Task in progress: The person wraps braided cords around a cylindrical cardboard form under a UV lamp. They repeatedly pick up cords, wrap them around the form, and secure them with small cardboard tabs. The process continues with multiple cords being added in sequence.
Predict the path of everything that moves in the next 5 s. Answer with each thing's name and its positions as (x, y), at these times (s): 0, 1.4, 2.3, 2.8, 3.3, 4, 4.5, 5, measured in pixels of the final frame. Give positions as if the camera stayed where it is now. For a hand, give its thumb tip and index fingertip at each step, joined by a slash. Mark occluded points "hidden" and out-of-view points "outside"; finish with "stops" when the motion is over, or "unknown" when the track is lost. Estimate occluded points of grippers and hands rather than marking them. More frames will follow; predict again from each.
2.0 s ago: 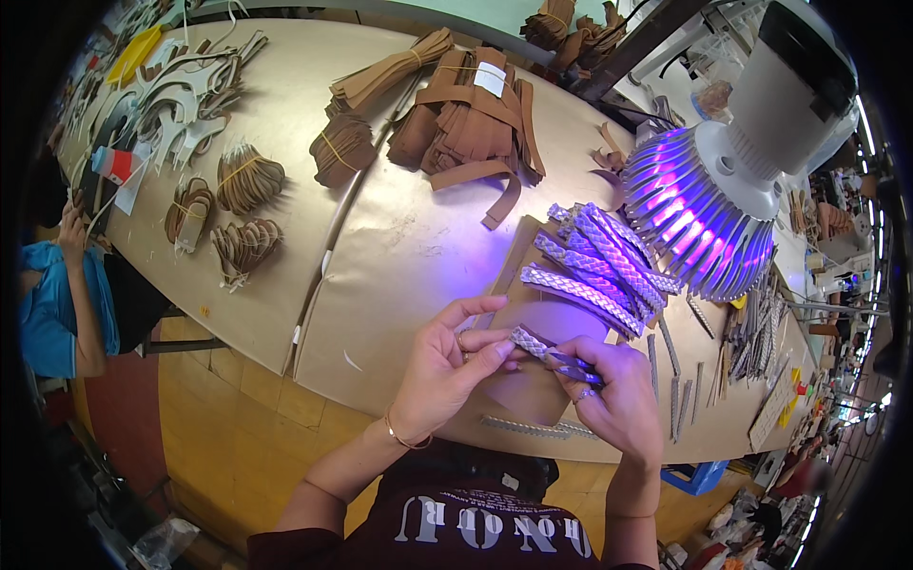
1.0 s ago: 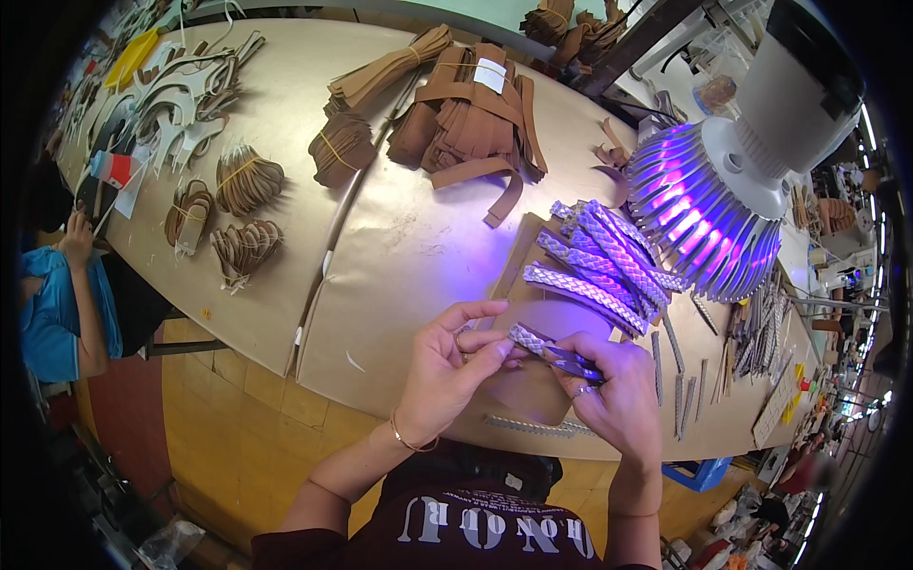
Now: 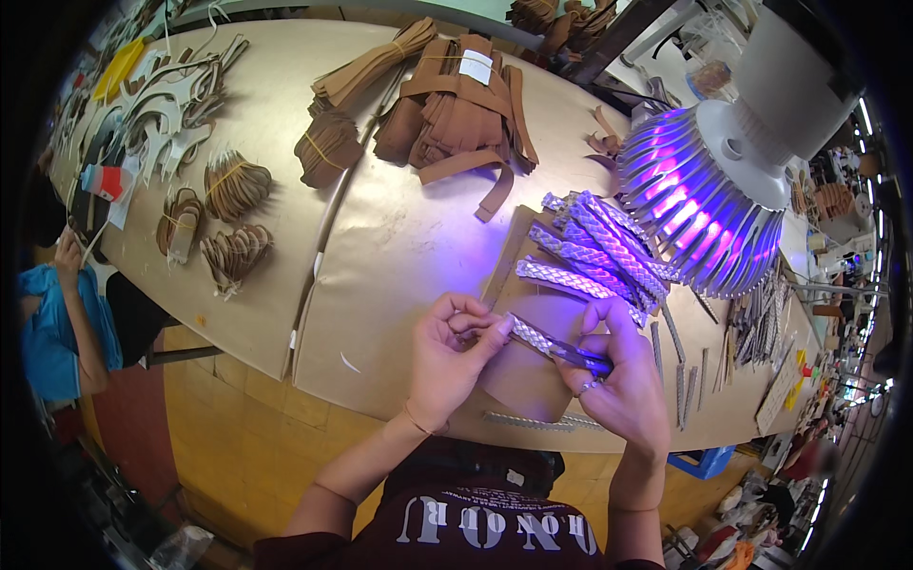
dark thread snips: (582, 358) (600, 344) (611, 378) (584, 361) (574, 352) (642, 389) (665, 352) (686, 344)
silver braided cord with brown backing: (539, 341) hidden (551, 357) (534, 348) (523, 344) (594, 392) (649, 318) (657, 327)
left hand: (504, 325)/(489, 311) (509, 420)/(468, 319) (525, 424)/(489, 317) (522, 423)/(487, 317) (516, 423)/(479, 318) (592, 402)/(611, 364) (663, 332)/(659, 315) (670, 336)/(662, 327)
right hand: (571, 362)/(592, 332) (587, 356)/(572, 381) (597, 381)/(581, 387) (569, 364)/(558, 373) (549, 353)/(552, 354) (616, 400)/(636, 371) (675, 358)/(656, 332) (700, 342)/(666, 353)

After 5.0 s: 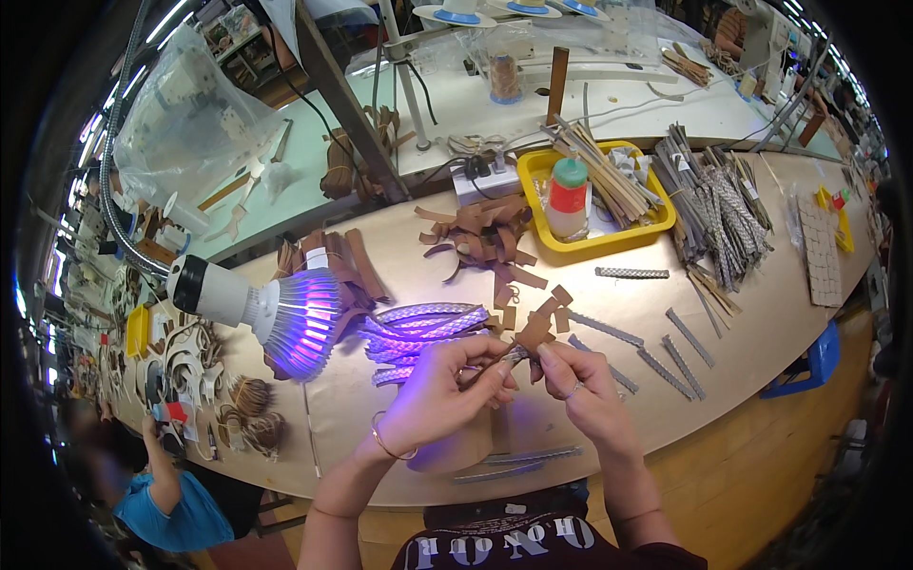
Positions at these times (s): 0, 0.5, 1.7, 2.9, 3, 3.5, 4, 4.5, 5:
dark thread snips: (539, 359) (547, 359) (534, 345) (499, 365) (480, 361) (496, 413) (486, 434) (479, 438) (483, 442)
silver braided cord with brown backing: (492, 365) (508, 352) (425, 355) (411, 409) (409, 407) (396, 428) (408, 422) stops
silver braided cord with brown backing: hidden hidden hidden (431, 372) (427, 371) (442, 389) (427, 408) stops
left hand: (505, 366)/(513, 358) (521, 350)/(528, 341) (385, 369)/(382, 344) (377, 396)/(383, 379) (380, 395)/(387, 381) (365, 407)/(376, 363) (381, 403)/(397, 370) (378, 391)/(392, 363) (377, 392)/(395, 365)
right hand: (547, 351)/(529, 377) (550, 333)/(542, 370) (505, 343)/(508, 357) (472, 365)/(475, 334) (473, 367)/(456, 329) (470, 410)/(466, 384) (451, 443)/(454, 417) (452, 446)/(451, 418) (462, 443)/(448, 415)

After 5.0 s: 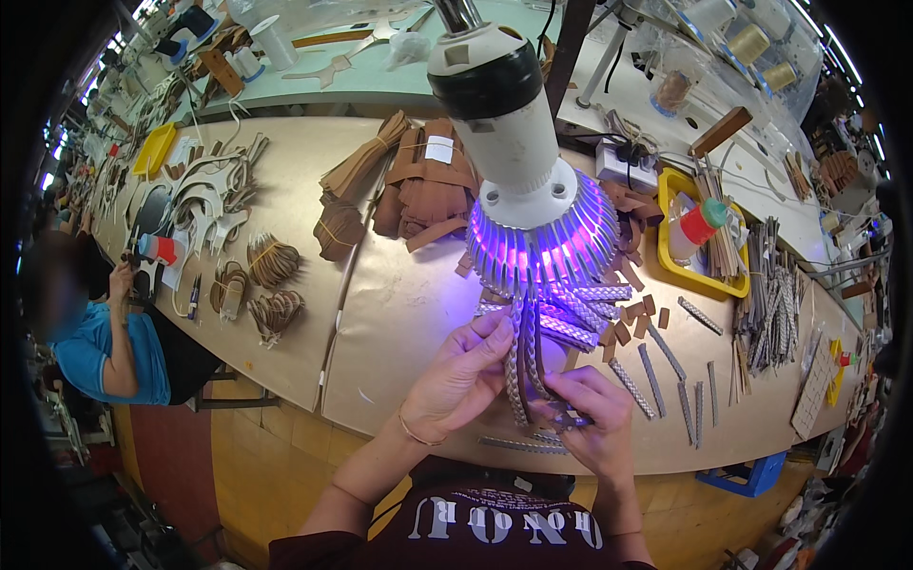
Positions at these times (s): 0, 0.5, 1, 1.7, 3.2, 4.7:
dark thread snips: (566, 415) (557, 411) (576, 402) (573, 401) (587, 380) (702, 410)
silver braided cord with brown backing: (514, 368) (511, 362) (513, 371) (509, 353) (524, 345) (536, 334)
left hand: (499, 327)/(526, 305) (499, 307)/(527, 296) (492, 306)/(518, 304) (490, 309)/(503, 298) (499, 291)/(499, 263) (403, 239)/(404, 227)
right hand: (538, 408)/(545, 377) (546, 410)/(532, 365) (539, 406)/(530, 376) (531, 415)/(528, 384) (542, 407)/(534, 388) (688, 385)/(684, 405)

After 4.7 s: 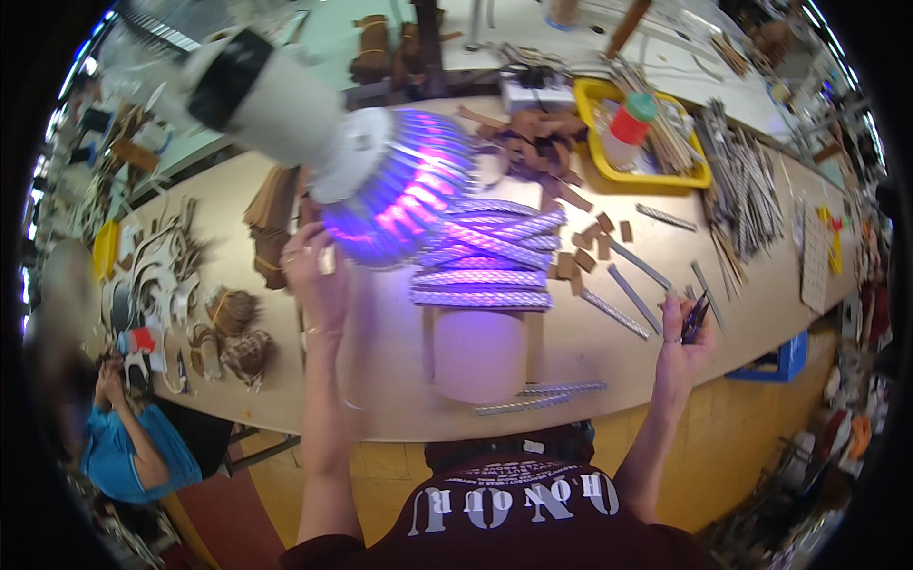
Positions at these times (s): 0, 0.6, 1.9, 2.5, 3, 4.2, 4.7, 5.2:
dark thread snips: (695, 318) (391, 450) (472, 433) (536, 367) (646, 326) (597, 326) (601, 356) (560, 407)
brown backing strip: hidden (377, 389) (426, 375) (485, 381) (610, 341) (477, 349) stops
brown backing strip: hidden (347, 415) (436, 382) (464, 401) (355, 352) (355, 352) (378, 383) (484, 425)
left hand: (334, 244)/(330, 233) (364, 415)/(363, 412) (422, 420)/(384, 354) (444, 428)/(445, 416) (362, 386)/(333, 336) (424, 337)/(412, 319) (368, 388)/(363, 385) (446, 417)/(457, 409)
right hand: (671, 296)/(674, 318) (408, 437)/(398, 418) (443, 414)/(433, 398) (504, 385)/(493, 377) (627, 328)/(609, 327) (561, 332)/(574, 307) (560, 362)/(563, 339) (523, 424)/(522, 414)

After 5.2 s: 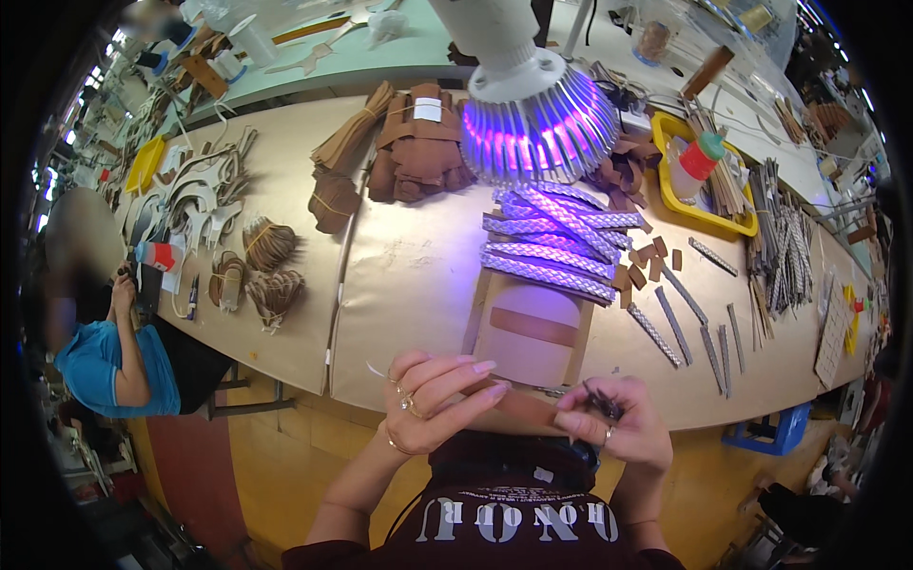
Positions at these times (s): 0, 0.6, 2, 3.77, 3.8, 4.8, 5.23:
dark thread snips: (599, 406) (608, 365) (640, 243) (631, 250) (639, 252) (577, 344) (561, 330)
brown backing strip: (519, 412) (519, 364) (529, 370) stops
silver braided cord: hidden hidden (592, 244) (586, 220) (588, 223) (530, 346) (514, 330)
left hand: (483, 395)/(503, 385) (470, 367)/(492, 352) (528, 331)/(540, 302) (502, 226)/(521, 229) (503, 226)/(522, 229) (504, 338)/(502, 324) (482, 328)/(478, 291)
right hand: (561, 417)/(559, 408) (573, 367)/(590, 357) (592, 243)/(598, 231) (642, 207)/(634, 206) (654, 207)/(646, 206) (540, 351)/(547, 342) (531, 340)/(544, 335)

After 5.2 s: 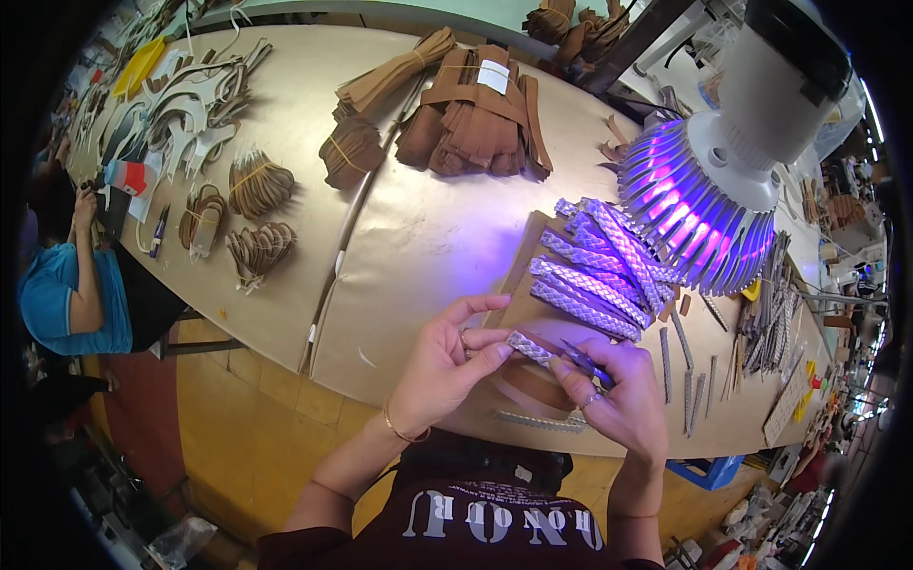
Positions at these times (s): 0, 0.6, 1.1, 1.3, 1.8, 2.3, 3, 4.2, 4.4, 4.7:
dark thread snips: (588, 365) (587, 362) (582, 359) (582, 358) (610, 360) (604, 358) (628, 385) (636, 402) (697, 386) (666, 378)
brown backing strip: (542, 346) (542, 346) (542, 346) (542, 346) (542, 346) (542, 346) (542, 346) (587, 393) (644, 348) (662, 347)
silver braided cord: (539, 353) (539, 350) (535, 347) (539, 346) (547, 351) (551, 355) (554, 366) (595, 393) (632, 362) (651, 360)
left hand: (507, 345)/(505, 299) (506, 347)/(504, 298) (506, 350)/(500, 291) (506, 338)/(502, 297) (501, 330)/(496, 313) (508, 361)/(521, 330) (508, 394)/(533, 347) (577, 405)/(601, 377) (640, 377)/(647, 345) (664, 369)/(662, 350)
right hand: (557, 370)/(567, 364) (557, 362)/(560, 351) (555, 362)/(549, 335) (552, 362)/(559, 341) (569, 365)/(593, 348) (564, 362)/(588, 345) (597, 385)/(612, 373) (605, 406)/(625, 387) (689, 381)/(685, 346) (677, 384)/(650, 363)

